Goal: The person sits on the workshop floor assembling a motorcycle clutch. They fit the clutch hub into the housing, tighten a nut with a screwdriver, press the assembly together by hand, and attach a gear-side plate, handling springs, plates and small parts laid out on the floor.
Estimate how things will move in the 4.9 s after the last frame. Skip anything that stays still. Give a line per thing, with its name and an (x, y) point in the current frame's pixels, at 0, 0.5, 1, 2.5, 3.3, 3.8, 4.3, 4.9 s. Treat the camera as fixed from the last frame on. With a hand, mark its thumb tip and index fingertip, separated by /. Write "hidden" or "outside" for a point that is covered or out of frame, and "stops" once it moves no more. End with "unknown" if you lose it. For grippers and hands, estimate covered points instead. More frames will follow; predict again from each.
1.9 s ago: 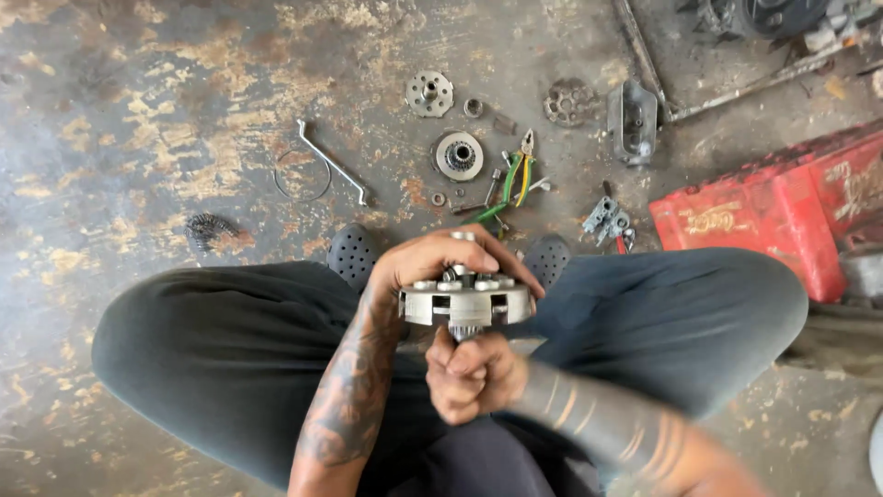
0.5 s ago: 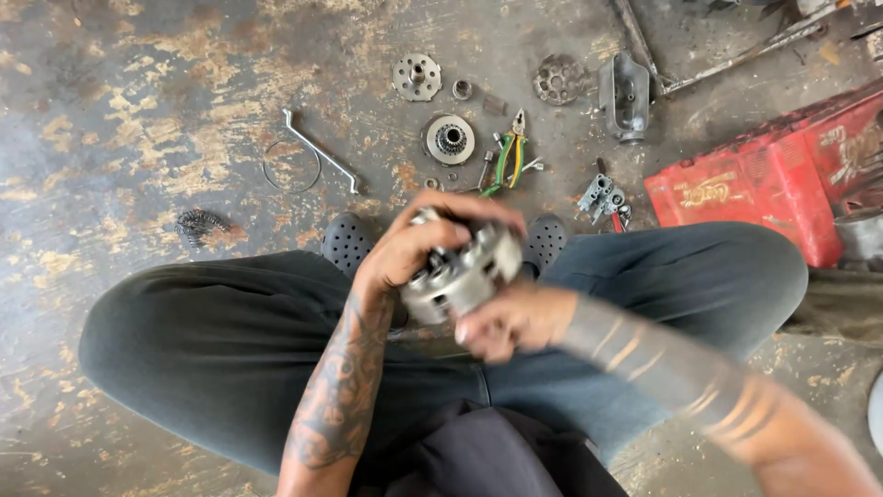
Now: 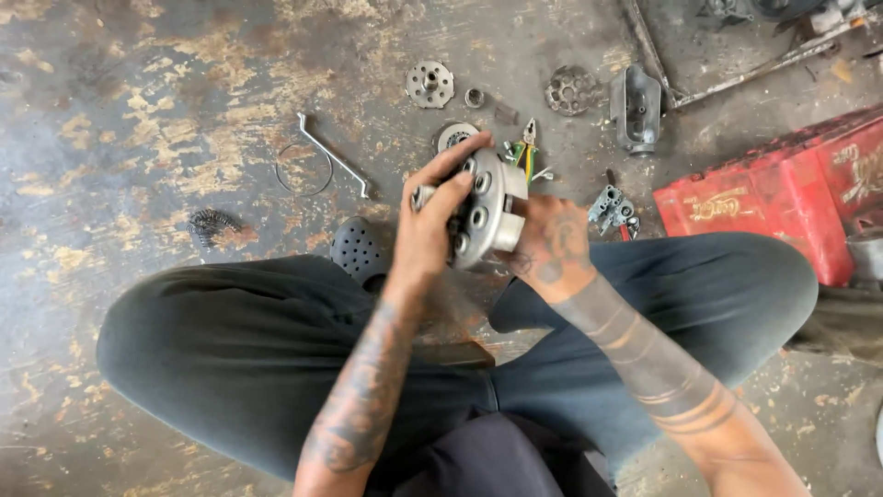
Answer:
metal clutch housing with shaft: (487, 210) (457, 255) (474, 286) (471, 227) (477, 285) (486, 286) (496, 230) (431, 296)
left hand: (476, 196)/(489, 145) (475, 219)/(520, 215) (496, 249)/(535, 242) (453, 197)/(476, 158) (503, 238)/(533, 240) (501, 258)/(543, 239) (495, 202)/(508, 167) (444, 253)/(493, 287)
right hand: (493, 251)/(504, 213) (447, 312)/(479, 331) (513, 323)/(468, 285) (509, 245)/(513, 216) (476, 320)/(490, 315) (476, 323)/(491, 335) (509, 258)/(520, 243) (429, 346)/(456, 368)

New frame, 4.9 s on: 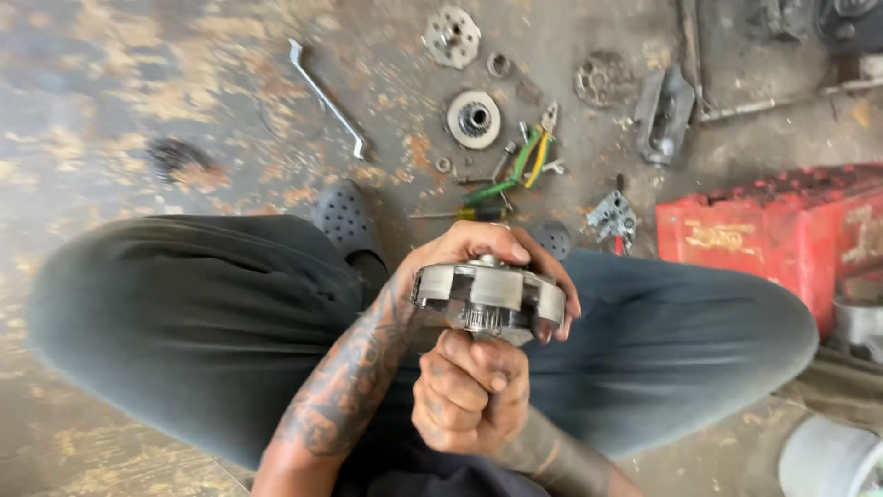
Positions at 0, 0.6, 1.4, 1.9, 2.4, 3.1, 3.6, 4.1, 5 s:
metal clutch housing with shaft: (488, 295) (511, 178) (593, 180) (571, 176) (568, 190) (553, 204) (549, 201) (543, 225) (517, 218)
left hand: (510, 249)/(564, 295) (473, 140)/(496, 118) (568, 184)/(557, 219) (521, 181)/(542, 174) (519, 175)/(538, 221) (500, 191)/(535, 198) (496, 196)/(522, 186) (510, 211)/(525, 187) (478, 205)/(491, 185)
right hand: (485, 354)/(506, 376) (557, 191)/(573, 146) (655, 128)/(638, 158) (618, 112)/(632, 176) (622, 144)/(610, 148) (626, 171)/(612, 186) (589, 223)/(580, 162) (574, 263)/(584, 204) (539, 253)/(543, 202)

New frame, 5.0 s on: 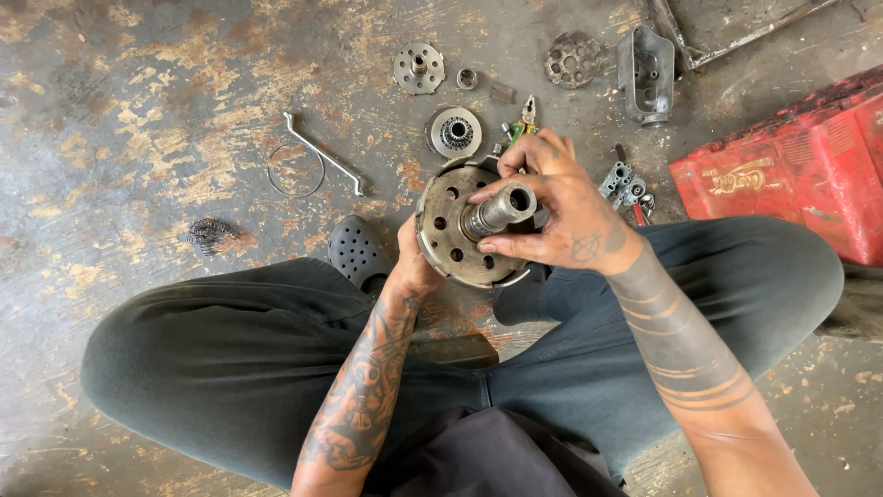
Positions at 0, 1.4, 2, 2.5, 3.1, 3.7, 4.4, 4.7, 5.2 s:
metal clutch housing with shaft: (473, 222) (496, 158) (411, 111) (414, 135) (402, 128) (404, 110) stops
silver clutch hub plate with gear: (457, 133) (457, 133) (457, 133) (457, 133) (464, 130) (504, 104) (523, 100) (522, 121) (518, 110)
left hand: (447, 219)/(458, 198) (449, 160)/(442, 150) (391, 138)/(382, 115) (395, 159)/(395, 136) (391, 165)/(386, 146) (389, 140)/(372, 134) (387, 115)/(379, 105) (399, 102)/(393, 91) (397, 109)/(395, 90)
right hand: (478, 249)/(474, 202) (515, 157)/(521, 126) (442, 140)/(443, 101) (452, 176)/(452, 145) (468, 162)/(471, 131) (509, 122)/(521, 108) (535, 121)/(537, 96) (553, 128)/(547, 118) (534, 122)/(545, 110)

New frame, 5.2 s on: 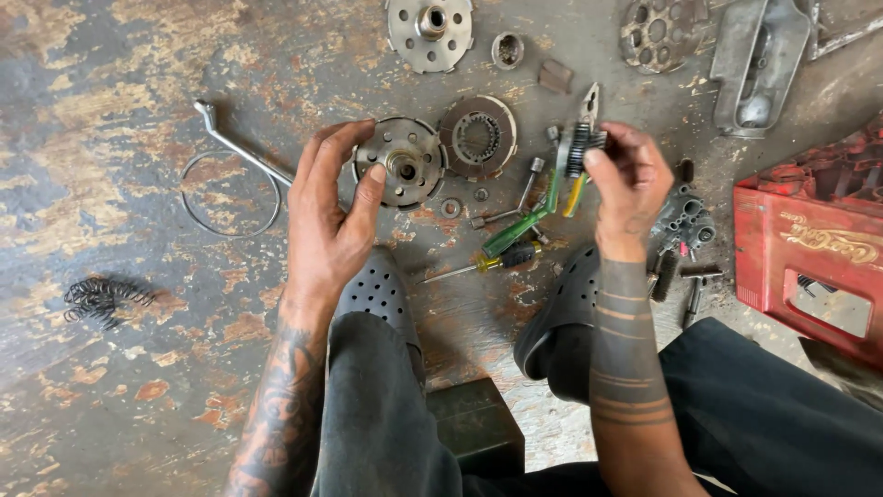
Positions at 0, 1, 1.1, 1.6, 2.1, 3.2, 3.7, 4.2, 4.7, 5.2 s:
metal clutch housing with shaft: (402, 163) (402, 163) (402, 163) (402, 163) (402, 163) (364, 172) (380, 179) (390, 181) (399, 184) (401, 182)
silver clutch hub plate with gear: (575, 148) (568, 93) (569, 89) (560, 103) (581, 150) (392, 182) (396, 180) (399, 178) (410, 180) (400, 180)
left hand: (380, 167)/(373, 125) (348, 195)/(337, 157) (350, 197)/(339, 158) (348, 201)/(337, 164) (363, 187)/(352, 148) (365, 204)/(359, 175) (383, 202)/(369, 175) (389, 201)/(374, 172) (391, 204)/(380, 170) (399, 207)/(384, 168)
right hand: (587, 152)/(603, 126) (571, 104)/(593, 58) (573, 101)/(596, 56) (577, 121)/(606, 63) (617, 139)/(601, 119) (407, 206)/(396, 173) (414, 200)/(394, 165) (417, 198)/(392, 160) (424, 203)/(428, 163) (407, 192)/(388, 161)

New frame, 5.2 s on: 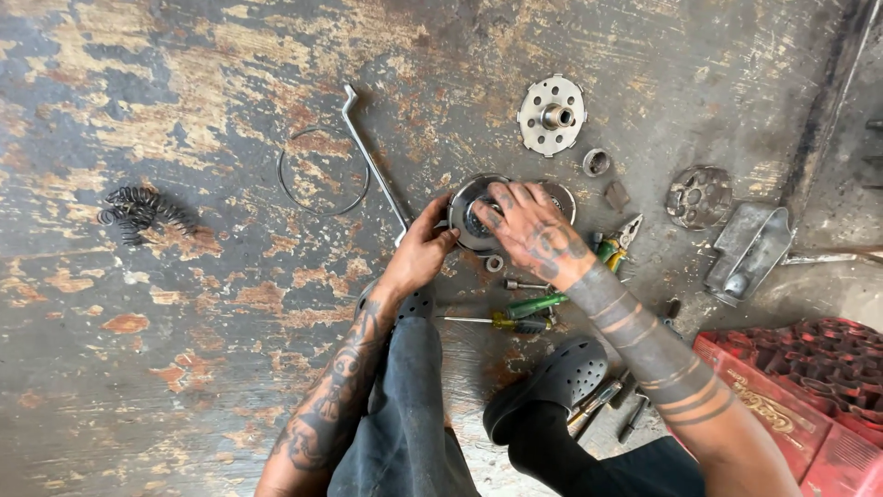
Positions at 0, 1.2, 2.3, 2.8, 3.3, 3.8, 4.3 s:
metal clutch housing with shaft: (473, 214) (491, 213) (499, 229) (505, 221) (473, 255) (486, 271) outside
silver clutch hub plate with gear: (483, 213) (498, 211) (501, 226) (505, 215) (477, 250) (492, 269) outside
left hand: (455, 234)/(452, 195) (463, 224)/(463, 195) (473, 230)/(473, 198) (472, 223)/(472, 189) (428, 218)/(463, 221) (439, 204)/(512, 198) unknown
right hand: (477, 224)/(476, 193) (495, 216)/(518, 218) (495, 263)/(507, 193) (508, 233)/(525, 211) (486, 259)/(498, 246) (518, 314)/(534, 286) unknown

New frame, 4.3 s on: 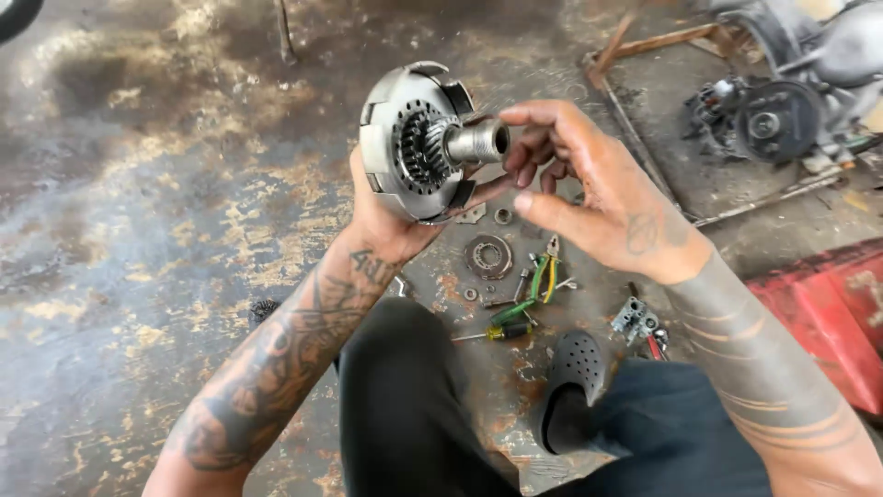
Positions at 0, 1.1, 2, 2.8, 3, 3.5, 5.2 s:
metal clutch housing with shaft: (411, 142) (495, 228) (507, 233) stops
silver clutch hub plate with gear: (424, 145) (508, 227) (512, 233) (511, 236) (508, 233) (507, 227) (514, 232)
left hand: (392, 117)/(449, 105) (526, 252)/(548, 170) (544, 233)/(563, 173) (514, 208)/(542, 180) (507, 203)/(536, 181) (494, 209)/(526, 195) (491, 200)/(527, 169)
right hand: (513, 207)/(501, 120) (514, 263)/(543, 211) (494, 270)/(550, 232) (494, 265)/(545, 230) (491, 266)/(545, 231) (505, 253)/(550, 204) (529, 215)/(525, 274)

